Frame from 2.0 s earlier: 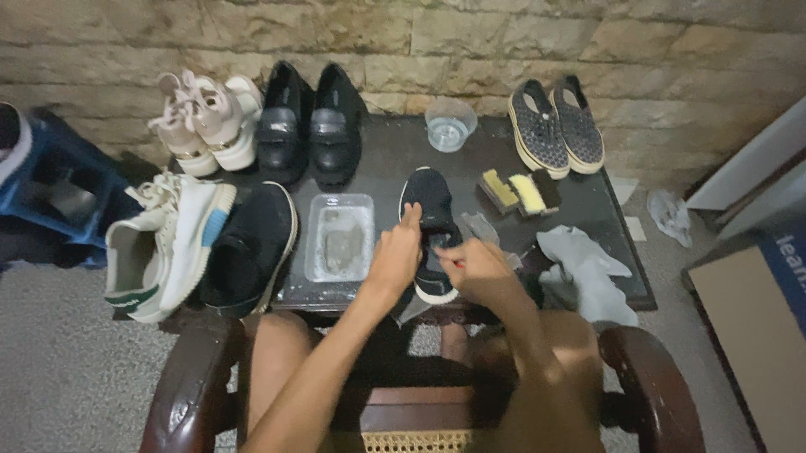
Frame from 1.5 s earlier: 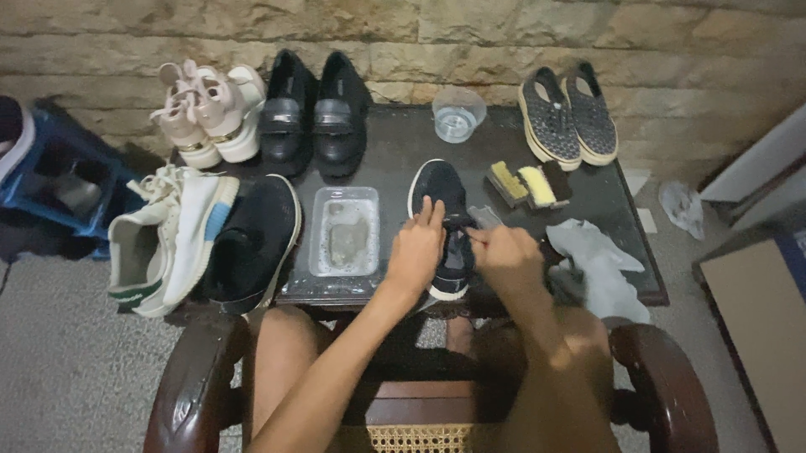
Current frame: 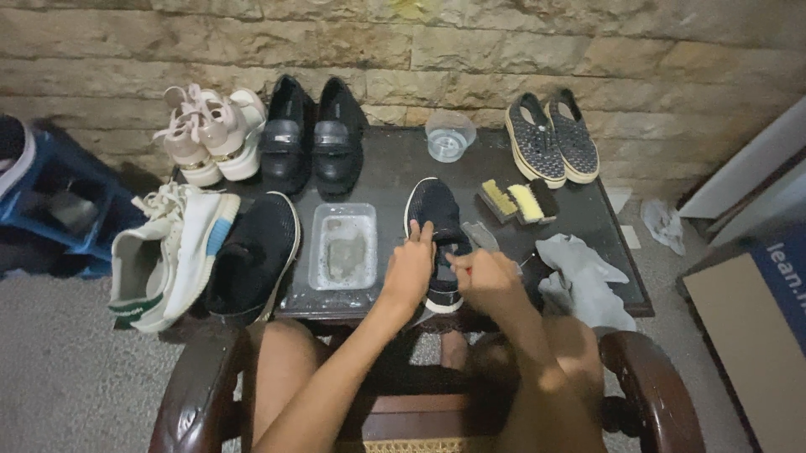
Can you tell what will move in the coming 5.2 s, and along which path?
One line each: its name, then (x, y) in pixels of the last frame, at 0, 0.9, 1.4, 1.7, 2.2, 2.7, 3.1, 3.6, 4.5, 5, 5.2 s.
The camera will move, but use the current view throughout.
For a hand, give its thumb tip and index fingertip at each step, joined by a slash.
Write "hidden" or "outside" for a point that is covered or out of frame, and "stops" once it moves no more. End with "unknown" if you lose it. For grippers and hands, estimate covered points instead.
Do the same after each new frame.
toothbrush with red and clear handle: (453, 259) (463, 264) (472, 264) (470, 267) (470, 253) (474, 259) (458, 263) (454, 253) (473, 271) (465, 256) (466, 260)
left hand: (430, 246)/(428, 224) (433, 245)/(425, 229) (435, 248)/(423, 234) (439, 246)/(440, 220) (443, 248)/(442, 231) (444, 246)/(446, 232) (440, 241)/(441, 225) (442, 244)/(441, 227) (435, 244)/(435, 228) (437, 244)/(438, 230) (421, 234)/(425, 221)
right hand: (456, 263)/(472, 271) (463, 268)/(478, 271) (487, 277)/(494, 276) (475, 278)/(491, 282) (478, 262)/(497, 266) (476, 263)/(496, 268) (454, 272)/(462, 283) (446, 258)/(444, 249) (483, 272)/(500, 279) (463, 255)/(478, 262) (469, 265)/(470, 255)

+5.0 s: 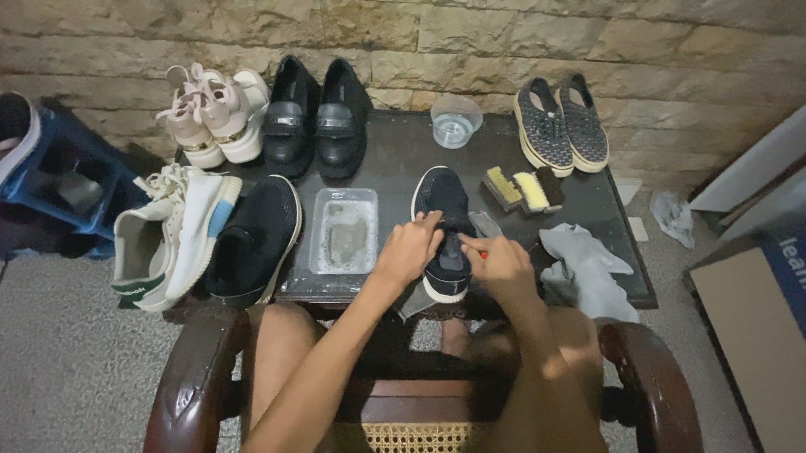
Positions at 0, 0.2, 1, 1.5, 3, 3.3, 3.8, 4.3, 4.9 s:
black slip-on sneaker with white sole: (445, 229) (439, 226) (432, 234) (403, 218) (411, 237) stops
toothbrush with red and clear handle: (467, 243) (468, 247) (441, 199) (389, 187) (366, 217) (373, 206) (393, 198) (400, 202) (452, 190)
left hand: (439, 231)/(441, 217) (423, 220)/(427, 208) (426, 235)/(427, 213) (422, 229)/(415, 221) (294, 193)/(304, 191) (299, 193)/(306, 192) (302, 193)/(310, 192) (305, 195)/(312, 193) (395, 243)/(388, 226)
right hand: (465, 242)/(481, 249) (470, 253)/(472, 242) (465, 215)/(454, 209) (401, 187)/(395, 186) (373, 212)/(369, 212) (389, 199)/(385, 198) (409, 195)/(404, 193) (413, 198)/(409, 196) (467, 189)/(459, 188)

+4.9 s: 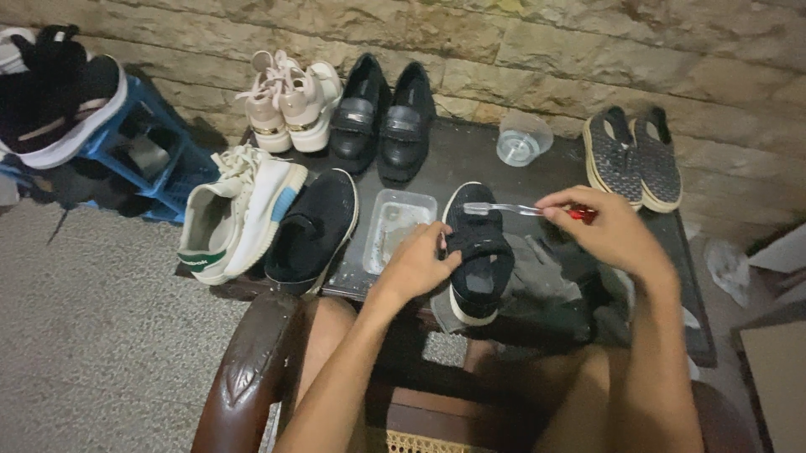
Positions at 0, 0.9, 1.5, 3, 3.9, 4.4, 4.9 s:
black slip-on sneaker with white sole: (477, 252) (513, 254) (516, 254) (526, 250) (517, 245) stops
toothbrush with red and clear handle: (529, 210) (530, 286) (536, 289) (518, 300) (534, 276) stops
left hand: (457, 255)/(450, 236) (483, 255)/(490, 241) (501, 247)/(518, 241) (479, 279)/(508, 261) (515, 337)/(509, 249) (497, 313)/(517, 244) (520, 326)/(505, 252)
right hand: (547, 212)/(537, 210) (531, 282)/(535, 289) (545, 281)/(546, 299) (529, 293)/(528, 297) (534, 271)/(546, 284) (537, 272)/(557, 287) (533, 268)/(552, 287)

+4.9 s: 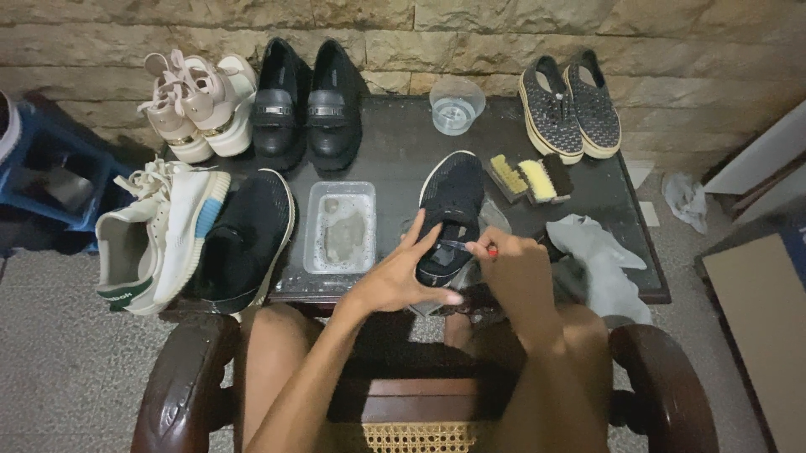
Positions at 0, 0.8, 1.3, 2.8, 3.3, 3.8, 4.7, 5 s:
black slip-on sneaker with white sole: (450, 218) (449, 203) (458, 198) (446, 203) (441, 201) (443, 199) (450, 195) (454, 192)
toothbrush with red and clear handle: (472, 248) (473, 263) (479, 253) (471, 263) (468, 255) (474, 263) (491, 246) (489, 256)
left hand: (458, 304)/(438, 229) (456, 273)/(437, 222) (457, 273)/(445, 224) (454, 270)/(433, 218) (450, 265)/(429, 217) (463, 277)/(432, 217) (464, 264)/(444, 212) (461, 270)/(441, 215)
right hand: (467, 241)/(489, 256) (471, 257)/(486, 268) (485, 246)/(502, 256) (456, 255)/(463, 267) (452, 253)/(462, 262) (458, 267)/(473, 270) (478, 234)/(486, 248) (472, 241)/(480, 252)

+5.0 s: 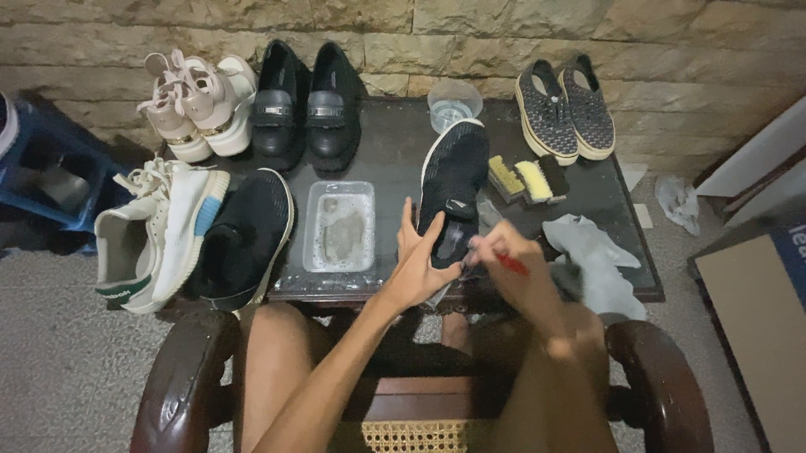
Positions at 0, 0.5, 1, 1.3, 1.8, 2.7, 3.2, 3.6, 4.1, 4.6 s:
black slip-on sneaker with white sole: (452, 193) (458, 187) (460, 189) (459, 188) (462, 195) (455, 192) (453, 188) (440, 185) (335, 129) (303, 130)
toothbrush with red and clear handle: (487, 254) (487, 254) (495, 248) (500, 251) (501, 247) (491, 263) (501, 257) (491, 256) (437, 219) (388, 235)
left hand: (459, 269)/(439, 215) (447, 272)/(444, 220) (445, 267)/(453, 220) (443, 264)/(452, 221) (439, 269)/(454, 222) (435, 264)/(445, 215) (435, 262)/(442, 212) (432, 257)/(429, 206) (368, 217)/(320, 162) (340, 213)/(289, 160)
right hand: (470, 240)/(478, 250) (468, 240)/(476, 253) (483, 234)/(490, 249) (485, 232)/(492, 250) (487, 234)/(490, 249) (464, 245)/(476, 264) (482, 239)/(485, 251) (483, 251)/(492, 258) (438, 213)/(432, 210) (385, 229)/(376, 230)

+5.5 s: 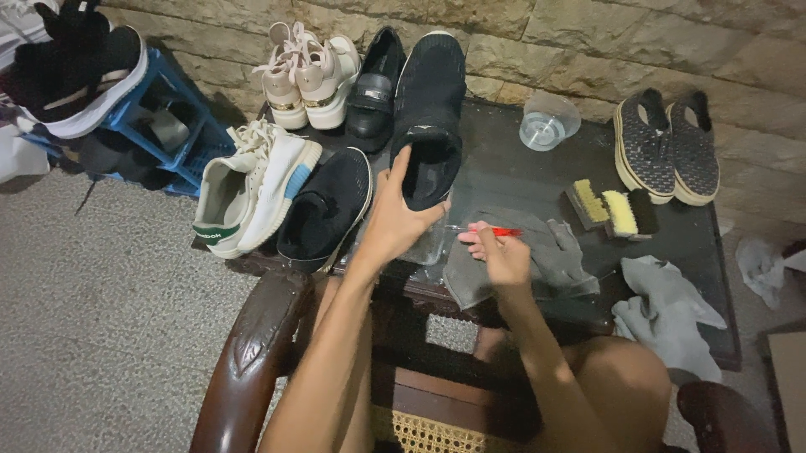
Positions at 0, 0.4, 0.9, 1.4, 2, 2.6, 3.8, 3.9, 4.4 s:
black slip-on sneaker with white sole: (428, 121) (431, 123) (433, 123) (434, 124) (438, 127) (439, 125) (537, 197) (538, 204) (539, 208)
toothbrush with red and clear handle: (479, 230) (470, 229) (497, 229) (498, 232) (472, 232) (487, 223) (572, 272) (577, 270) (564, 276)
left hand: (447, 207)/(405, 147) (450, 207)/(409, 146) (450, 209)/(410, 146) (451, 210)/(412, 150) (455, 211)/(416, 151) (457, 211)/(418, 150) (524, 263)/(518, 226) (522, 265)/(520, 228) (517, 269)/(522, 228)
right hand: (479, 224)/(469, 228) (465, 229)/(459, 226) (500, 225)/(485, 225) (502, 223)/(488, 227) (476, 226)/(469, 228) (494, 215)/(479, 218) (562, 264)/(564, 270) (574, 257)/(572, 266) (557, 266)/(558, 284)

